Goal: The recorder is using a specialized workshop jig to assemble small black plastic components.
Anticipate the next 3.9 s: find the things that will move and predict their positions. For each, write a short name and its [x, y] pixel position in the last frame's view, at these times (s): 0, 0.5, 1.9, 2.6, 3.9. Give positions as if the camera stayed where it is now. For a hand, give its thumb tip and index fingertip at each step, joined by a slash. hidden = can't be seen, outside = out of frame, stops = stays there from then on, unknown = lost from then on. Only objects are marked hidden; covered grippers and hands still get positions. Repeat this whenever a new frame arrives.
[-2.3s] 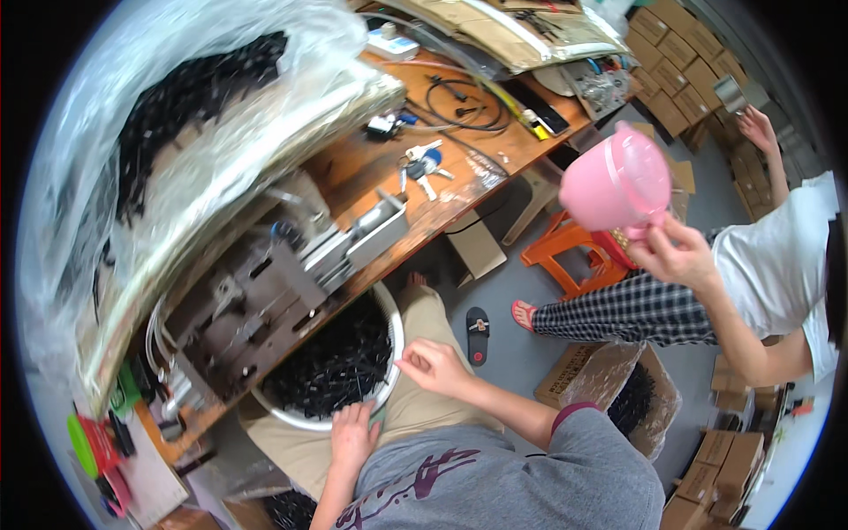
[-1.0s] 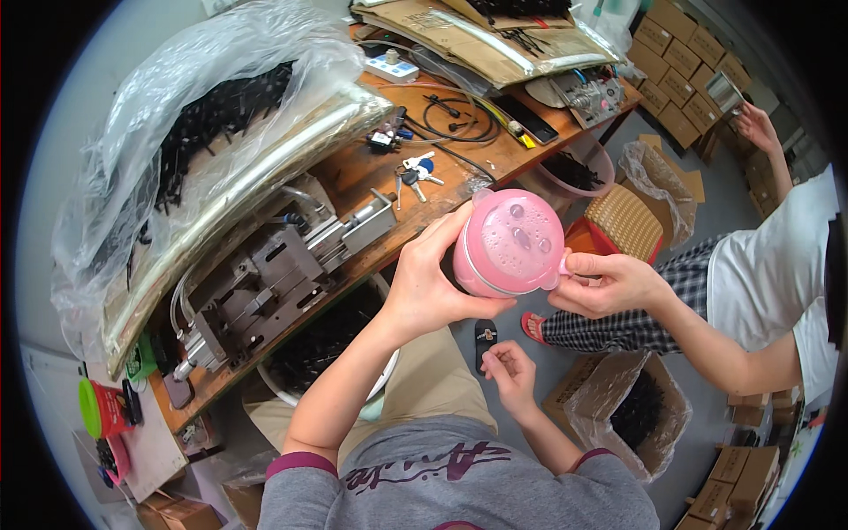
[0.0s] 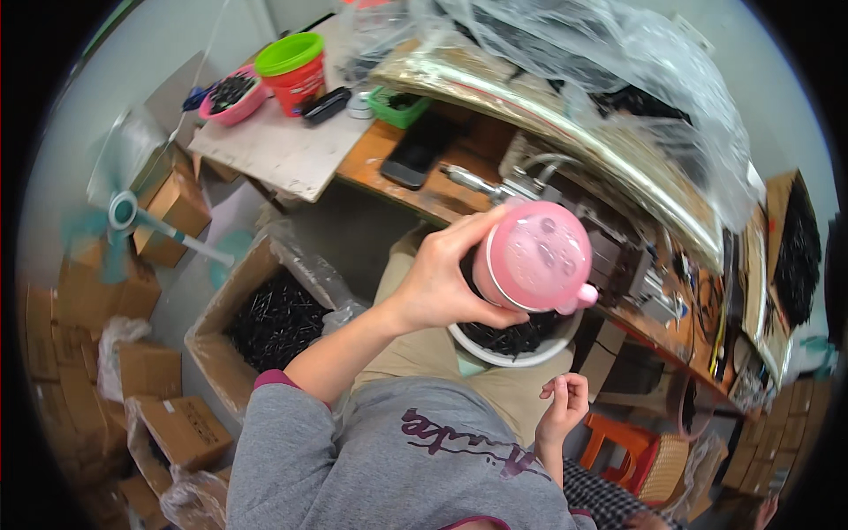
pink lidded mug: [533, 258] [313, 161] [263, 124] stops
left hand: [515, 318]/[514, 209] [335, 197]/[302, 151] [390, 232]/[357, 175] [617, 159]/[624, 144] unknown
right hand: [558, 377]/[556, 379] [518, 349]/[519, 351] [474, 360]/[476, 357] [649, 253]/[652, 251] unknown

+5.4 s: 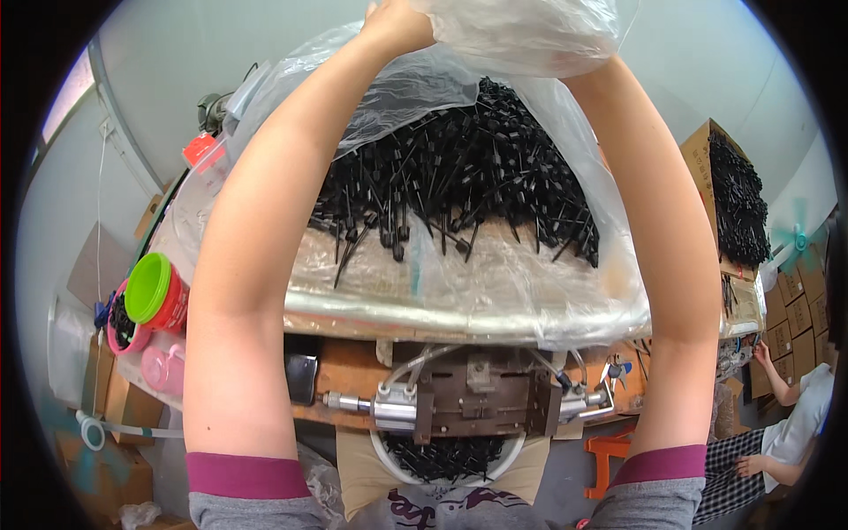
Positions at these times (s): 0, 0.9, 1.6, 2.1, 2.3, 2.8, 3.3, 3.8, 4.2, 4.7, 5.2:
large clear bag of black plastic parts: [450, 139] [442, 129] [409, 138] [433, 112] [447, 122] [458, 197] [460, 226] [471, 213] [457, 184] [455, 167] [455, 167]
left hand: [459, 18]/outside [442, 10]/outside [323, 206]/[262, 176] [401, 178]/[367, 155] [324, 221]/[310, 200] [289, 162]/[305, 159] [261, 163]/[287, 159] [252, 140]/[275, 138] [237, 117]/[252, 116] [414, 481]/[413, 475] [413, 464]/[413, 462]
right hand: [453, 28]/outside outside [390, 3]/outside outside [509, 27]/outside [490, 267]/[501, 221] [486, 311]/[495, 274] [575, 192]/[592, 157] [575, 78]/[587, 70] [521, 419]/[531, 411] [477, 506]/[483, 489]

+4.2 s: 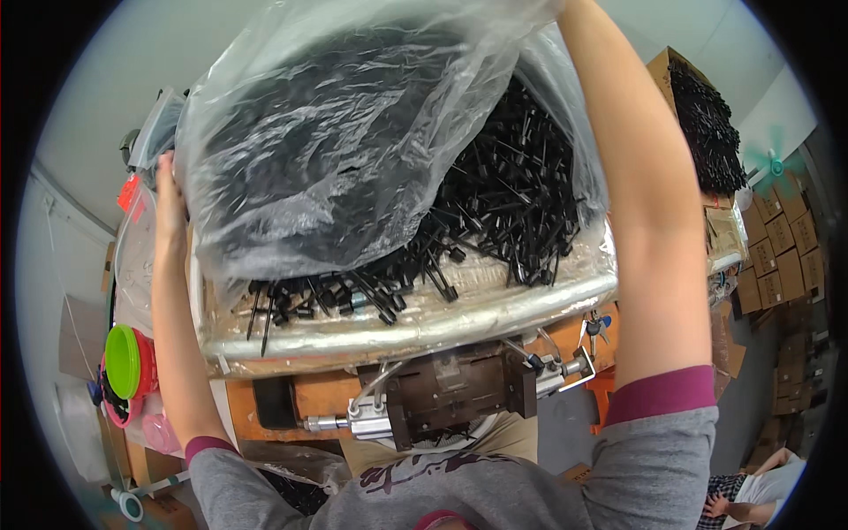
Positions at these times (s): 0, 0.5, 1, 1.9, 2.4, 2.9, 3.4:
large clear bag of black plastic parts: [391, 159] [397, 278] stops
black plastic stem part: hidden hidden hidden hidden [481, 290] [463, 393] [451, 380]
small bunch of black plastic stems: hidden hidden hidden hidden [394, 277] [410, 376] [434, 414]
left hand: [144, 166]/[161, 154] [417, 465]/[414, 461] [414, 444]/[414, 443] [415, 374]/[409, 370] [416, 296]/[389, 271] [428, 399]/[419, 378] [445, 449]/[442, 433]
right hand: [504, 18]/[519, 8] [495, 414]/[503, 406] [477, 485]/[479, 469] [462, 306]/[471, 282] [475, 298]/[477, 284] [470, 438]/[470, 430] [465, 427]/[460, 418]

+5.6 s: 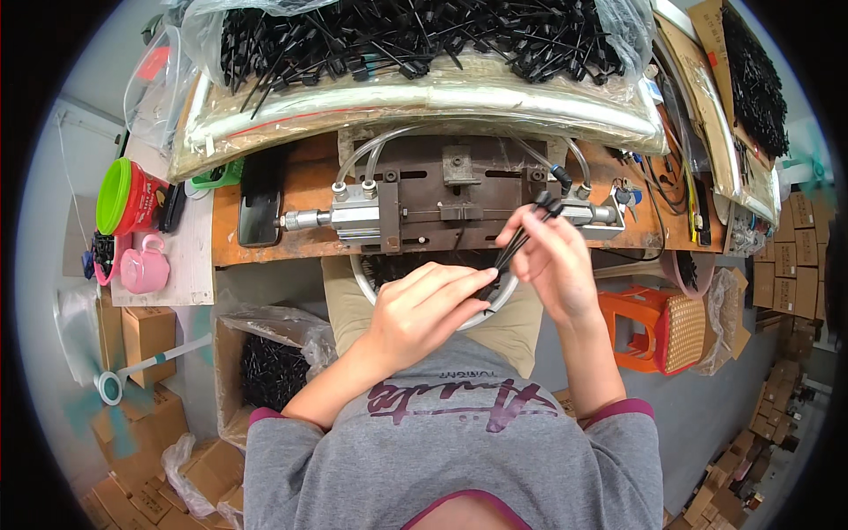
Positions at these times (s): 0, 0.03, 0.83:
small bunch of black plastic stems: [526, 231] [532, 228] [545, 262]
black plastic stem part: [487, 290] [487, 290] [463, 205]
left hand: [479, 306]/[488, 273] [479, 309]/[489, 275] [462, 266]/[465, 245]
right hand: [533, 214]/[514, 219] [540, 209]/[521, 213] [535, 244]/[533, 221]

